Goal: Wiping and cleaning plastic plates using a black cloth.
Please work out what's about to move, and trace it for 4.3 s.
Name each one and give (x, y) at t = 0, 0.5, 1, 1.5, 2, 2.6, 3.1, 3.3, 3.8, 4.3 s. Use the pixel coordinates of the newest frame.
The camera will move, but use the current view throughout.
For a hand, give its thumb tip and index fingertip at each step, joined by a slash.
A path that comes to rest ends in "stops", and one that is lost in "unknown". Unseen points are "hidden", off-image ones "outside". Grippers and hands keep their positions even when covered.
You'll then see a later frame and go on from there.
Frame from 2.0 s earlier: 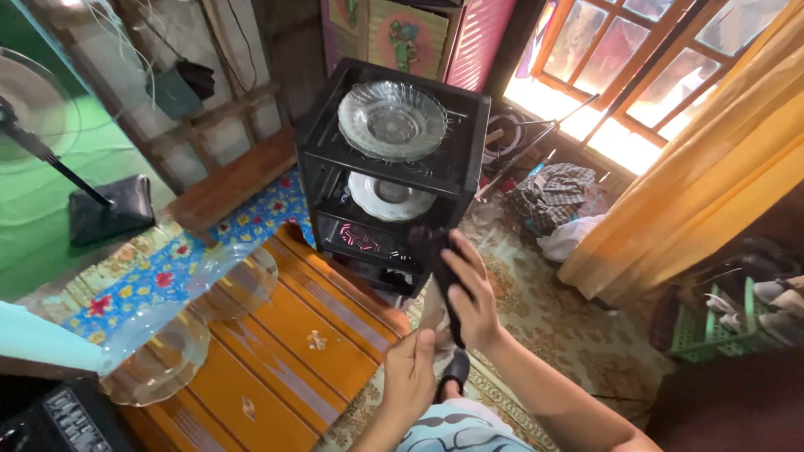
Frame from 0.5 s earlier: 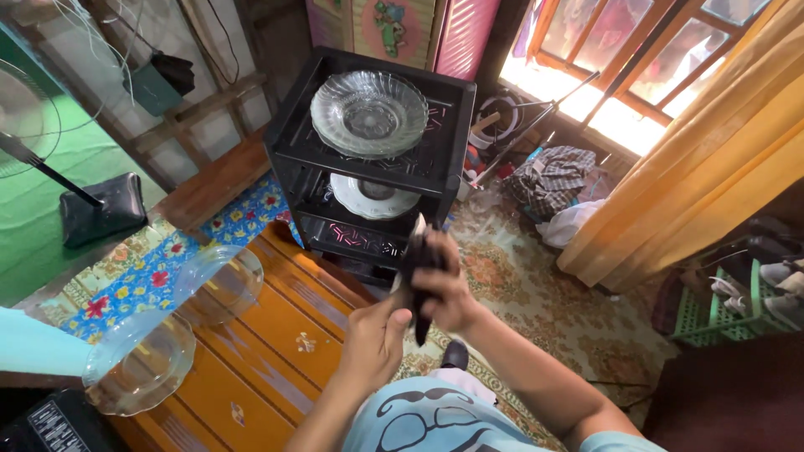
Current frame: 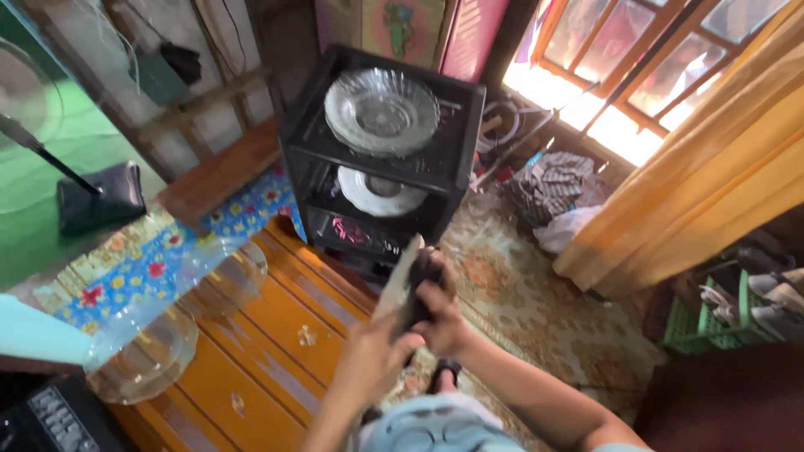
clear plastic plate: (400, 279) (387, 271) (454, 319) hidden hidden outside outside outside outside outside
black cloth: (421, 282) (389, 318) (484, 314) (585, 409) outside outside outside (664, 431) (579, 425) (552, 439)
left hand: (422, 333)/(415, 311) (348, 325)/(371, 326) (488, 353)/(490, 365) (562, 429)/outside outside outside outside/(530, 450) outside outside outside/(520, 446)
right hand: (414, 319)/(417, 286) (386, 356)/(378, 325) (494, 357)/(484, 326) outside/(582, 419) outside outside outside outside/(650, 427) outside/(558, 434) outside

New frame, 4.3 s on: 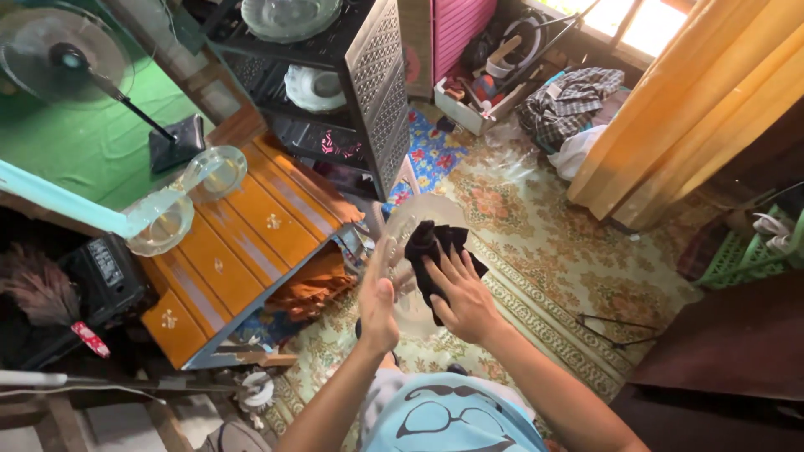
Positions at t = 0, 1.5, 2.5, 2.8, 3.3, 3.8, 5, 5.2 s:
clear plastic plate: (417, 266) (445, 269) (419, 275) (424, 285) (441, 295) (420, 283) (427, 265) (405, 239)
black cloth: (440, 255) (425, 244) (411, 280) (439, 236) (435, 277) (413, 275) (436, 217) (427, 238)
left hand: (380, 275)/(385, 237) (398, 274)/(403, 241) (387, 275)/(387, 250) (398, 281)/(401, 262) (411, 298)/(407, 274) (392, 298)/(386, 274) (399, 265)/(397, 235) (387, 261)/(379, 228)
right hand: (428, 306)/(421, 263) (421, 287)/(418, 248) (416, 318)/(408, 274) (421, 276)/(428, 235) (426, 319)/(425, 279) (417, 322)/(413, 285) (423, 260)/(427, 218) (422, 284)/(422, 243)

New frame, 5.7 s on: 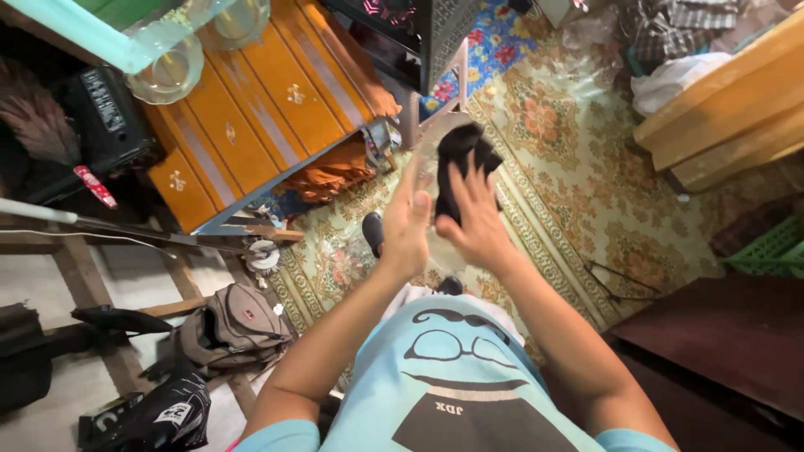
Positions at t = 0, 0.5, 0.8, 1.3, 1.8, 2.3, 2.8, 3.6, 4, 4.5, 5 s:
clear plastic plate: (448, 188) (451, 192) (484, 248) (445, 192) (441, 237) (363, 272) (364, 258) (446, 163) (399, 187) (412, 179) (412, 195)
black cloth: (465, 161) (467, 230) (553, 208) (482, 212) (469, 235) (413, 258) (393, 251) (471, 153) (422, 173) (446, 177) (443, 177)
left hand: (420, 194)/(415, 153) (368, 172)/(394, 156) (443, 276)/(453, 257) (426, 214)/(456, 200) (426, 257)/(460, 245) (345, 307)/(379, 281) (351, 289)/(380, 264) (433, 191)/(450, 183) (394, 205)/(407, 197) (402, 211)/(408, 198) (402, 219)/(409, 206)
right hand: (433, 221)/(454, 163) (478, 256)/(473, 235) (542, 240)/(554, 205) (450, 323)/(481, 218) (475, 277)/(483, 228) (427, 287)/(427, 249) (409, 266)/(398, 223) (475, 166)/(481, 124) (429, 188)/(434, 153) (445, 196)/(459, 173) (442, 191)/(455, 165)

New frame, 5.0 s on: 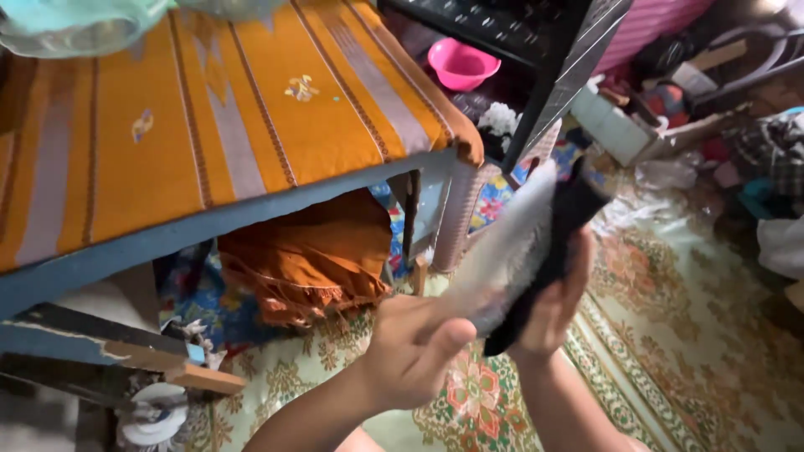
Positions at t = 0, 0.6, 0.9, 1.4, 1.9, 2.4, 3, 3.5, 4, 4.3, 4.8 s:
clear plastic plate: (502, 257) (517, 259) (531, 286) (518, 285) (499, 278) (506, 302) (527, 270) (514, 287) (521, 332) (514, 332) (478, 291)
black cloth: (559, 245) (547, 287) (583, 262) (594, 227) (502, 299) (518, 319) (521, 305) (532, 265) (547, 318) (556, 310) (532, 245)
left hand: (470, 325)/(488, 294) (482, 332)/(505, 295) (498, 363)/(519, 328) (499, 382)/(515, 329) (470, 367)/(470, 356) (489, 403)/(489, 372) (480, 368)/(470, 356) (478, 357)/(497, 330) (476, 401)/(498, 363) (500, 421)/(509, 378) (491, 335)/(491, 331)
right hand: (562, 276)/(588, 220) (531, 322)/(563, 267) (563, 333)/(585, 269) (565, 329)/(594, 243) (493, 345)/(499, 306) (505, 369)/(513, 337) (507, 348)/(521, 337) (582, 259)/(586, 191) (504, 355)/(554, 308) (565, 320)/(567, 272) (495, 356)/(513, 292)

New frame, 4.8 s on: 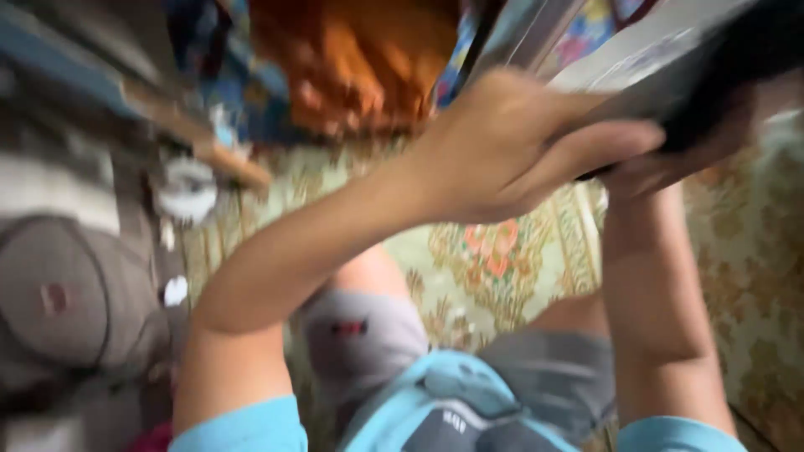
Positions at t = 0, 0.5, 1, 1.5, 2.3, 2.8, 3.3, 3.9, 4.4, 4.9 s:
clear plastic plate: (666, 69) (590, 137) (505, 157) (497, 150) (564, 133) (481, 153) (482, 129) (567, 116) (617, 89) (672, 43)
black cloth: (729, 69) (629, 133) (543, 195) (533, 182) (558, 96) (461, 130) (492, 98) (594, 109) (574, 96) (614, 45)
left hand: (651, 140)/(631, 148) (589, 163)/(603, 153) (499, 235)/(502, 194) (447, 221)/(482, 149) (495, 137)/(520, 97) (433, 153)/(453, 138) (440, 111)/(461, 99) (513, 123)/(533, 75) (539, 125)/(557, 47) (576, 73)/outside
right hand: (575, 201)/(639, 137) (576, 197)/(619, 161) (600, 185)/(550, 155) (542, 185)/(532, 146) (489, 173)/(546, 101) (434, 183)/(438, 139) (468, 166)/(464, 112) (519, 136)/(569, 91) (514, 135)/(569, 84) (549, 85)/(644, 19)

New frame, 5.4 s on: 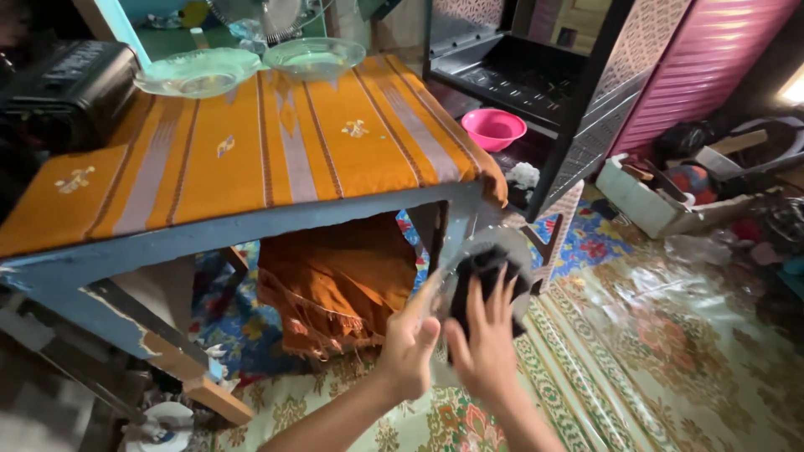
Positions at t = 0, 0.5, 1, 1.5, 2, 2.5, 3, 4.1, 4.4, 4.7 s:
clear plastic plate: (477, 301) (469, 365) (459, 369) (477, 312) (481, 326) (463, 391) (458, 359) (474, 281) (491, 280) (536, 276)
black cloth: (487, 286) (484, 366) (503, 339) (501, 260) (466, 302) (477, 380) (476, 357) (489, 256) (519, 255) (499, 283)
left hand: (430, 325)/(440, 275) (420, 390)/(439, 342) (421, 391)/(436, 336) (429, 341)/(433, 287) (434, 342)/(445, 289) (424, 404)/(439, 357) (418, 388)/(428, 337) (422, 302)/(446, 229) (423, 320)/(450, 240) (465, 331)/(475, 247)
right hand: (451, 322)/(480, 279) (442, 396)/(470, 354) (451, 362)/(486, 325) (445, 301)/(478, 254) (438, 338)/(456, 293) (450, 403)/(478, 367) (434, 391)/(468, 351) (428, 323)/(476, 243) (445, 323)/(484, 250) (456, 368)/(486, 269)

